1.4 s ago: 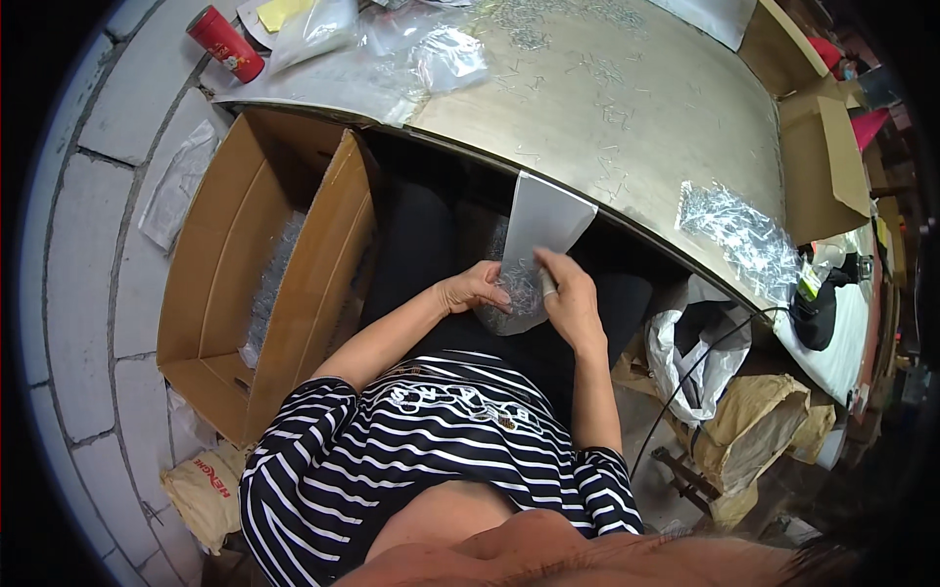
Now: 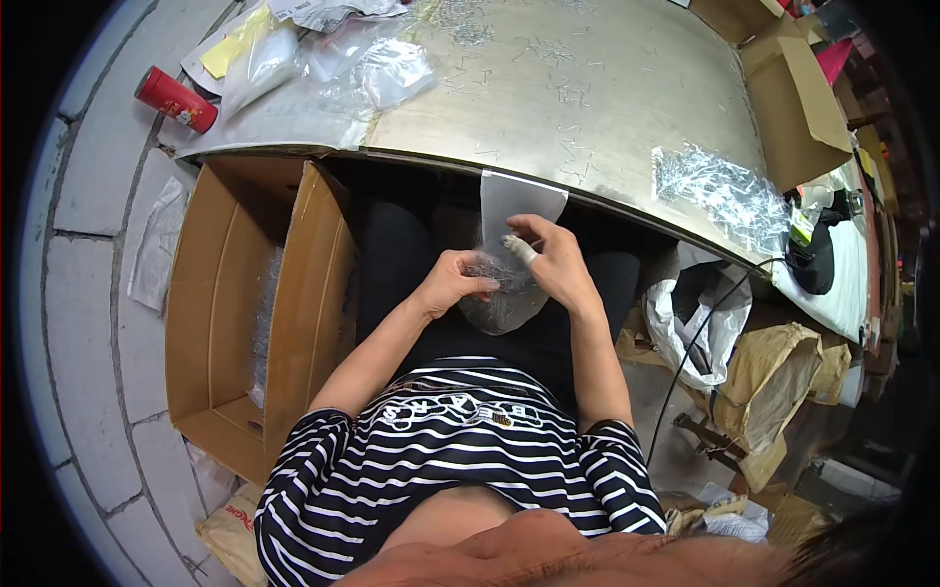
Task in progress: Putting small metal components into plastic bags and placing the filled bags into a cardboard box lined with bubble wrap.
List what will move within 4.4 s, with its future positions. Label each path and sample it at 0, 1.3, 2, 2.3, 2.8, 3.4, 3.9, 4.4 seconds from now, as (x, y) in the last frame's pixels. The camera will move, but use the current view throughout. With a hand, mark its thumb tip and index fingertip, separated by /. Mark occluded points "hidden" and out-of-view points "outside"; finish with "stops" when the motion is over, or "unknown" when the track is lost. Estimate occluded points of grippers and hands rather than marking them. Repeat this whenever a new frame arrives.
small clear plastic bag: (499, 279) (675, 175) (701, 184) stops
small clear plastic bag: hidden hidden (429, 107) (456, 130) (402, 74) (411, 110) (415, 120) (419, 132)
stack of empty clear bags: (394, 70) (394, 70) (394, 70) (394, 70) (394, 70) (394, 80) (359, 61) (398, 74)
bunch of small metal pins: hidden hidden (487, 39) (533, 82) (555, 109) (555, 121) stops
left hand: (495, 282)/(501, 268) (485, 261)/(498, 264) (459, 166)/(434, 124) (447, 171)/(448, 144) (430, 83)/(431, 77) (419, 138)/(418, 123) (438, 187)/(451, 181) (430, 162)/(436, 150)
right hand: (514, 242)/(513, 226) (651, 179)/(673, 149) (467, 43)/(479, 18) (515, 88)/(515, 56) (554, 119)/(552, 92) (441, 101)/(428, 79) (386, 49)/(379, 27) (448, 116)/(423, 87)

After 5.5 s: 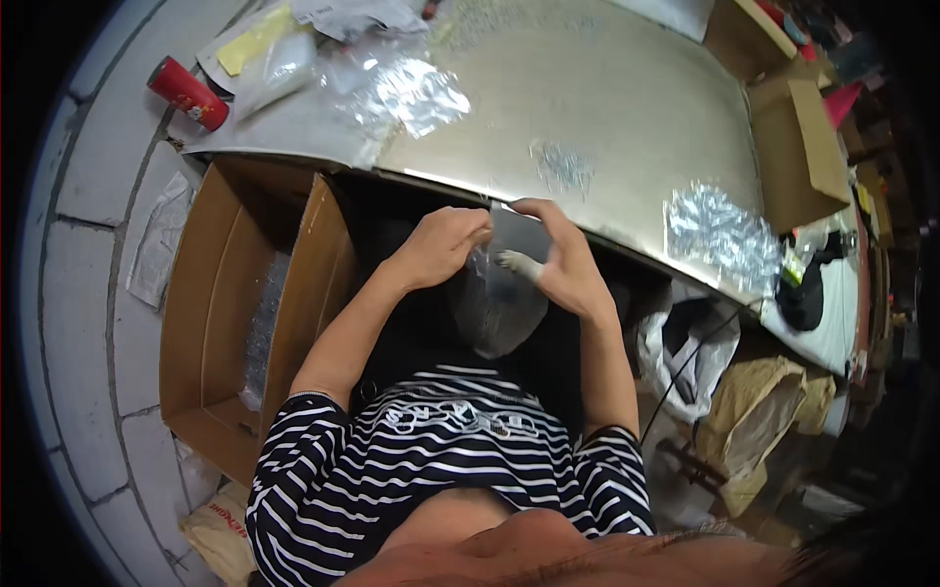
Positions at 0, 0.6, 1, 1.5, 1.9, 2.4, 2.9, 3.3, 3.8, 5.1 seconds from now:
small clear plastic bag: (495, 271) (483, 342) (507, 298) (507, 301) (505, 316) (498, 330) (685, 226) stops
small clear plastic bag: hidden hidden hidden hidden hidden hidden hidden hidden (446, 126) (506, 293)
bunch of small metal pins: (562, 166) (562, 166) (562, 166) (512, 283) (505, 311) (496, 332) (687, 232) hidden hidden hidden
bunch of small metal pins: hidden hidden hidden hidden hidden hidden hidden (583, 35) (567, 81) (564, 150)
left hand: (475, 220)/(470, 222) (480, 324)/(480, 323) (490, 295)/(486, 267) (456, 258)/(485, 295) (495, 326)/(510, 305) (503, 304)/(515, 313) (466, 254)/(479, 254) (412, 158)/(419, 141) (455, 198)/(449, 155) (491, 288)/(488, 269)
right hand: (516, 249)/(527, 218) (501, 334)/(497, 326) (588, 237)/(588, 227) (548, 280)/(534, 246) (541, 302)/(530, 275) (516, 313)/(518, 298) (685, 221)/(699, 212) (613, 57)/(620, 43) (555, 78)/(565, 54) (598, 204)/(599, 191)

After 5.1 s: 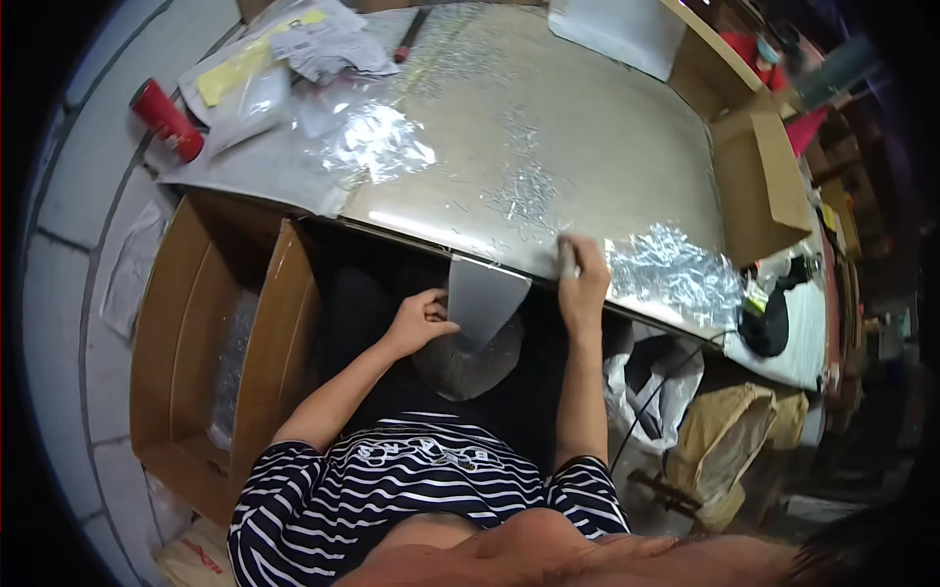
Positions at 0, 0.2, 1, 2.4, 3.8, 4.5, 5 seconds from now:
small clear plastic bag: (470, 335) (474, 332) (464, 354) (471, 359) (644, 267) stops
small clear plastic bag: hidden hidden hidden hidden (418, 222) (463, 368) (473, 345)
bunch of small metal pins: (526, 194) (519, 195) (464, 347) (466, 360) hidden hidden hidden
bunch of small metal pins: hidden hidden hidden hidden (505, 188) (512, 226) (474, 222)
left hand: (455, 329)/(452, 311) (457, 318)/(467, 314) (466, 361)/(472, 345) (457, 329)/(471, 331) (421, 225)/(418, 227) (449, 358)/(441, 348) (449, 305)/(474, 314)
right hand: (559, 247)/(560, 233) (511, 236)/(518, 207) (490, 303)/(486, 278) (479, 344)/(483, 338) (496, 188)/(495, 163) (489, 368)/(483, 358) (459, 220)/(457, 191)

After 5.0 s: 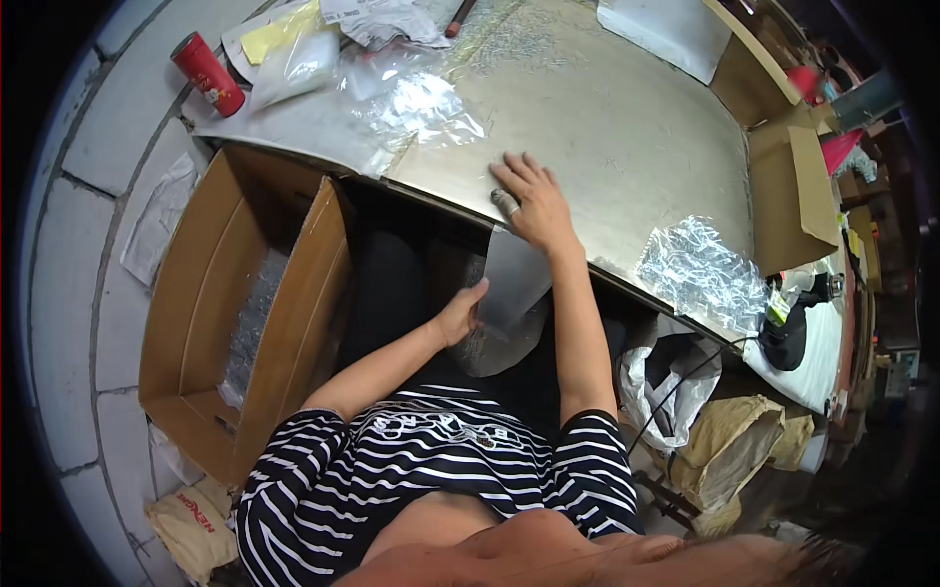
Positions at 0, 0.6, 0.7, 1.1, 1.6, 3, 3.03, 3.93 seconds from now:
small clear plastic bag: (502, 320) (496, 330) (496, 328) (488, 351) (654, 235) (658, 246) stops
small clear plastic bag: hidden hidden hidden hidden (440, 122) (494, 318) (493, 322) (501, 309)
bunch of small metal pins: (514, 198) (495, 324) (493, 324) (479, 354) (659, 243) hidden hidden hidden
left hand: (482, 277)/(505, 289) (482, 308)/(509, 309) (488, 330)/(503, 317) (484, 334)/(492, 337) (458, 166)/(454, 137) (498, 279)/(487, 288) (497, 286)/(486, 295) (493, 290)/(493, 269)
right hand: (502, 192)/(502, 164) (551, 313)/(546, 290) (528, 322)/(521, 298) (500, 329)/(494, 309) (661, 240)/(674, 230) (503, 294)/(509, 280) (502, 301)/(507, 290) (553, 221)/(566, 193)

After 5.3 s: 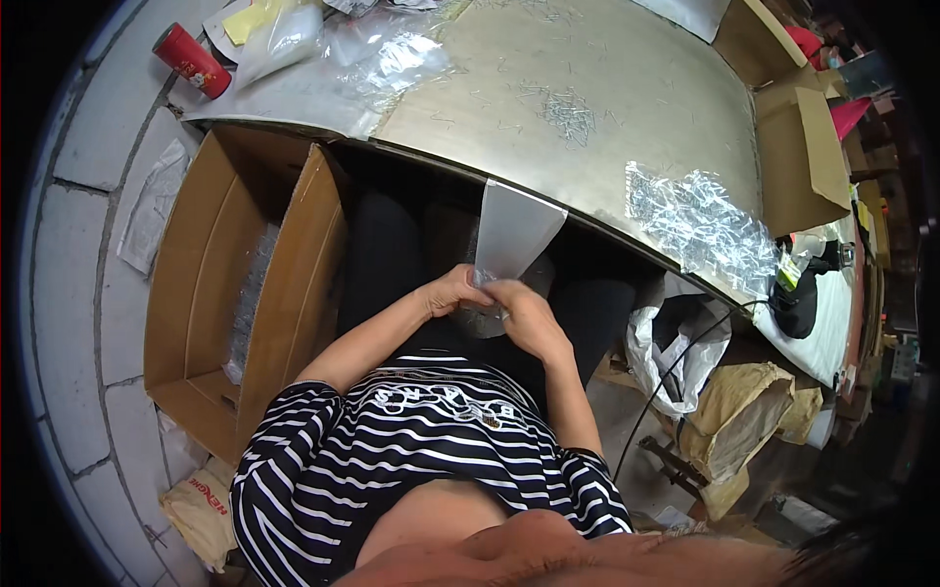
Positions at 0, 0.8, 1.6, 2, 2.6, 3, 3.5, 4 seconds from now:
small clear plastic bag: (483, 295) (645, 188) (654, 188) stops
small clear plastic bag: hidden hidden (462, 145) (493, 239) (501, 276) (502, 285) (503, 277) (495, 287)
bunch of small metal pins: (483, 293) (644, 193) hidden hidden hidden hidden hidden hidden
bunch of small metal pins: (566, 114) (566, 114) (547, 128) (559, 144) (559, 144) (559, 144) (565, 129) (500, 279)
left hand: (489, 298)/(500, 287) (455, 144)/(439, 110) (447, 177)/(447, 151) (489, 204)/(487, 204) (480, 272)/(474, 260) (484, 271)/(483, 255) (491, 250)/(503, 246) (461, 239)/(490, 273)
right hand: (506, 302)/(492, 280) (642, 195)/(657, 188) (531, 122)/(536, 100) (504, 214)/(512, 179) (563, 228)/(563, 221) (590, 43)/(611, 38) (572, 101)/(578, 94) (547, 227)/(545, 199)

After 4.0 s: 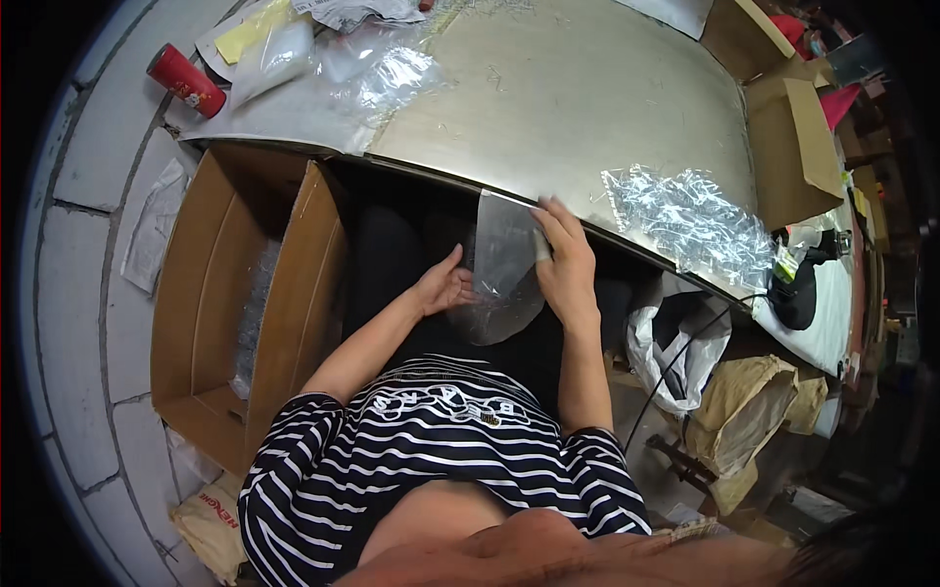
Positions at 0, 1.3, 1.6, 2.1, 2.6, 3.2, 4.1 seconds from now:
small clear plastic bag: (495, 295) (625, 200) stops
small clear plastic bag: hidden hidden (422, 89) (420, 86) (433, 135) (488, 268) (496, 288)
bunch of small metal pins: hidden outside outside (456, 27) (522, 85) (520, 137) (526, 173)
left hand: (460, 249)/(490, 281) (412, 126)/(413, 107) (427, 137)/(423, 110) (427, 135)/(410, 101) (445, 182)/(438, 150) (486, 250)/(489, 251) (481, 257)/(498, 263)
right hand: (542, 234)/(539, 207) (607, 126)/(619, 115) (556, 5)/(576, 5) (468, 28)/(468, 12) (534, 136)/(557, 103) (501, 254)/(504, 227) (533, 251)/(527, 216)

